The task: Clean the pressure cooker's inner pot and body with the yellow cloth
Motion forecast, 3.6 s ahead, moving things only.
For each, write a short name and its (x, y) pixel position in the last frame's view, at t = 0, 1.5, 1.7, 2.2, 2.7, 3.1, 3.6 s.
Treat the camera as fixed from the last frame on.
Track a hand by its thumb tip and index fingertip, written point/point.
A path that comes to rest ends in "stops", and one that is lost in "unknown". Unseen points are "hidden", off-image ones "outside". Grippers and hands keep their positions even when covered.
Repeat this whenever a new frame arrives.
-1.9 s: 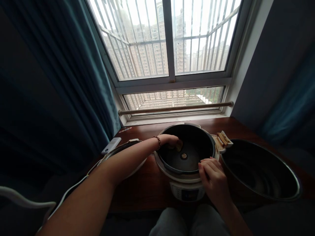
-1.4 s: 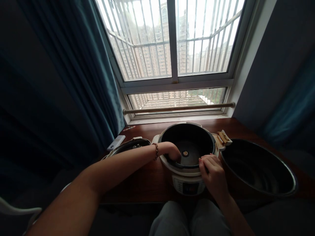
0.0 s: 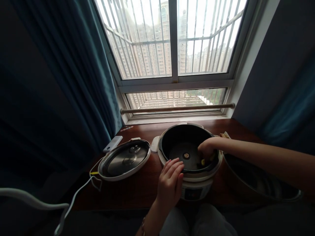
yellow and dark cloth: (207, 158) hidden (203, 161) (195, 166) (188, 166) (184, 149) (186, 149)
left hand: (180, 175)/(186, 166) (180, 176)/(185, 166) (179, 175)/(185, 166) (179, 176)/(186, 167) (193, 160)/(193, 160) (182, 150)/(185, 145) (185, 150)/(190, 144)

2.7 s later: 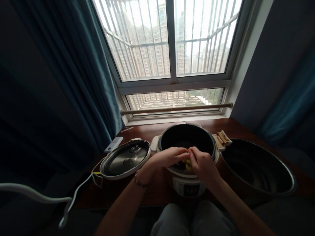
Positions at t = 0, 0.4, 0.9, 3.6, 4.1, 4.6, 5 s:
yellow and dark cloth: (186, 163) (182, 148) (185, 148) hidden hidden (185, 139) (186, 162)
left hand: (190, 157)/(190, 158) (180, 149)/(184, 144) (183, 149)/(189, 143) (172, 177)/(178, 165) stops
right hand: (191, 152)/(188, 157) (205, 165)/(201, 162) (206, 167)/(201, 164) unknown

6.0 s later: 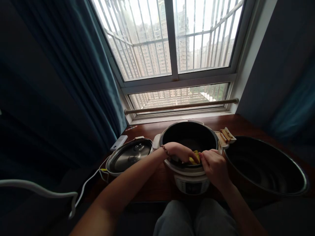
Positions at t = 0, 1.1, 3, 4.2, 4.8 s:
yellow and dark cloth: (194, 158) (171, 146) (207, 151) (192, 159) (177, 148)
left hand: (188, 163)/(197, 169) (177, 146)/(177, 146) (188, 179)/(193, 165) (183, 175)/(183, 161) (189, 155)/(192, 155)
right hand: (201, 154)/(203, 163) (200, 154)/(204, 163) (200, 144)/(203, 145) (185, 157)/(192, 160) (188, 157)/(188, 162)

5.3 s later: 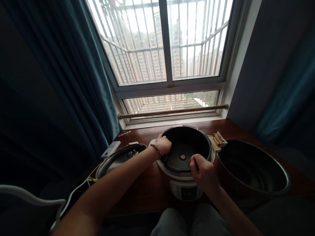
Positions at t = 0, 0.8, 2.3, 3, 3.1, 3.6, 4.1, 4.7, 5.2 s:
yellow and dark cloth: (164, 147) (161, 136) (205, 144) (184, 127) (188, 129) (202, 148) (196, 159) (193, 161) (195, 165)
left hand: (169, 151)/(168, 151) (162, 143)/(162, 141) (184, 171)/(186, 171) (181, 171)/(185, 171) (181, 171)/(185, 172) (182, 171)/(185, 172) (181, 171)/(185, 169) (182, 173)/(185, 166) (169, 181)/(167, 166)
right hand: (193, 160)/(191, 165) (192, 162)/(191, 168) (201, 144)/(201, 143) (181, 128)/(184, 126) (185, 128)/(188, 127) (197, 148)/(201, 150) (192, 158)/(193, 162) (193, 162)/(193, 164) (200, 170)/(199, 169)

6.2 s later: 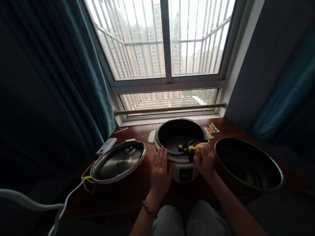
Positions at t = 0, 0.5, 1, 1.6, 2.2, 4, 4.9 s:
yellow and dark cloth: (194, 149) (208, 171) (208, 170) (208, 169) (210, 174) stops
inner pot with dark lining: (248, 166) (248, 166) (248, 166) (248, 166) (248, 166) (228, 119) (181, 130)
left hand: (172, 165)/(167, 150) (161, 193)/(158, 178) (152, 209)/(151, 195) (159, 208)/(158, 193) (230, 188)/(224, 172) (136, 100)/(175, 101) (130, 121)/(152, 118)
right hand: (197, 151)/(196, 152) (214, 170)/(210, 169) (209, 185)/(204, 174) (208, 184)/(207, 170) (292, 160)/(289, 156) (306, 83)/(281, 87) (215, 113)/(214, 111)

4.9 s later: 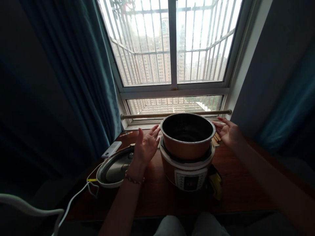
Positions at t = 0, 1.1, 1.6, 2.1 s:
inner pot with dark lining: (188, 136) (187, 144) stops
left hand: (140, 126)/(159, 124) (151, 140)/(164, 136) (161, 145)/(165, 139) unknown
right hand: (221, 120)/(220, 119) (216, 127)/(213, 129) (215, 129)/(213, 129) (219, 136)/(218, 132)

